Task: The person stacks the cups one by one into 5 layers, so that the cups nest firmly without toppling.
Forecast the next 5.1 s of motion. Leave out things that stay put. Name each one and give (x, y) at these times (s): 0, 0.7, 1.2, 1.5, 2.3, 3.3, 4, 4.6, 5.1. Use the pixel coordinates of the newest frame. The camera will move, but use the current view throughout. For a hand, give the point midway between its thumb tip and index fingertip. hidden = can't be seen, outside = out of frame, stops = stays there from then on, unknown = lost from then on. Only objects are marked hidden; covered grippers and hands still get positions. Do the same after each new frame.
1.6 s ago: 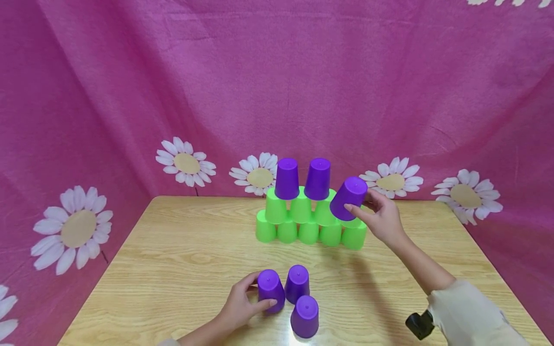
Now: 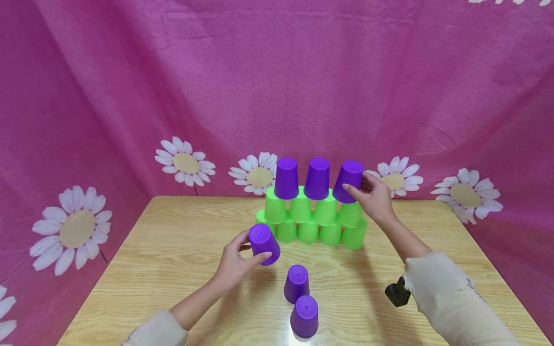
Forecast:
purple plastic cup: (264, 244) (263, 230) (260, 224) (261, 219) (268, 208) (277, 196) (284, 185) (289, 174) (289, 164)
purple plastic cup: (305, 316) (305, 316) (305, 316) (305, 316) (305, 316) (305, 316) (304, 318) (322, 300) (335, 273)
left hand: (269, 238) (268, 226) (266, 220) (266, 214) (272, 203) (281, 191) (287, 180) (293, 170) (294, 161)
right hand: (350, 179) (360, 183) (353, 213) (348, 229) (334, 267) (314, 305) (307, 309) (324, 291) (338, 268)

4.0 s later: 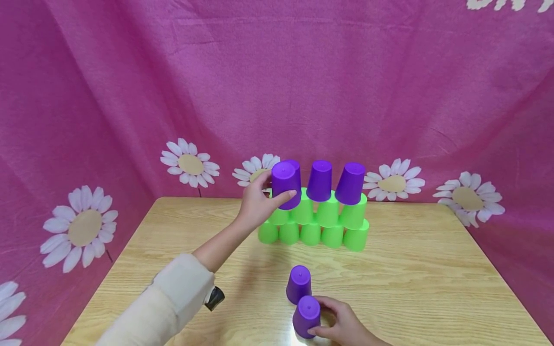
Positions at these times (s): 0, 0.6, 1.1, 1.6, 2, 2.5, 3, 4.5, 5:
purple plastic cup: (287, 185) (292, 175) (292, 165) (296, 157) (299, 154) (302, 152) (305, 151) stops
purple plastic cup: (306, 317) (324, 299) (337, 273) (346, 237) (345, 211) (350, 179) (349, 157) (342, 149) (342, 148)
left hand: (290, 181) (296, 172) (297, 163) (300, 154) (303, 151) (306, 149) (309, 147) stops
right hand: (309, 309) (326, 291) (340, 268) (350, 235) (348, 211) (351, 179) (350, 156) (345, 147) unknown

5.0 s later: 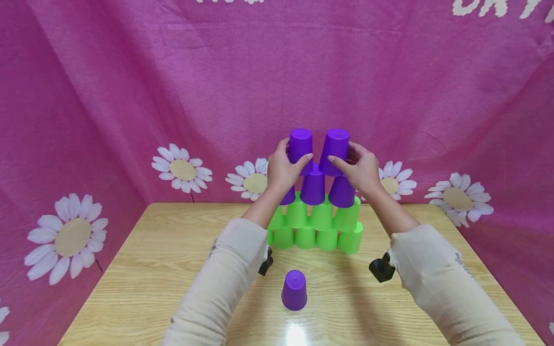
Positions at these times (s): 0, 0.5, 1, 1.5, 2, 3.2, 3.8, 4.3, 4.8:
left hand: (302, 147) (302, 146) (278, 148) (265, 172) (266, 197) (288, 258) (298, 280) stops

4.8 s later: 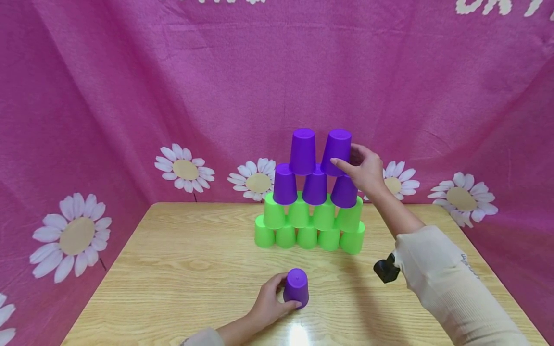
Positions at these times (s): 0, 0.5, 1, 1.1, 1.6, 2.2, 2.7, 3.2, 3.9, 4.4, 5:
purple plastic cup: (296, 288) (292, 273) (290, 256) (289, 251) (283, 238) (281, 227) (280, 207) (288, 184) (294, 148) (302, 127) (310, 115)
left hand: (299, 283) (296, 268) (293, 252) (292, 247) (287, 236) (284, 225) (283, 208) (290, 187) (297, 154) (304, 134) (312, 121)

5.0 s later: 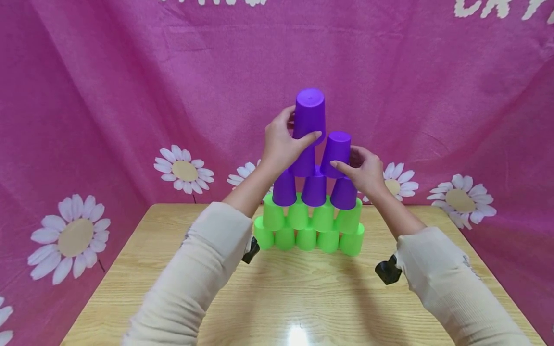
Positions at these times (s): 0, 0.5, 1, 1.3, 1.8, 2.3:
purple plastic cup: (309, 116) (317, 114) (322, 113) stops
left hand: (311, 123) (318, 119) (321, 118) (323, 118) (324, 120) (322, 123)

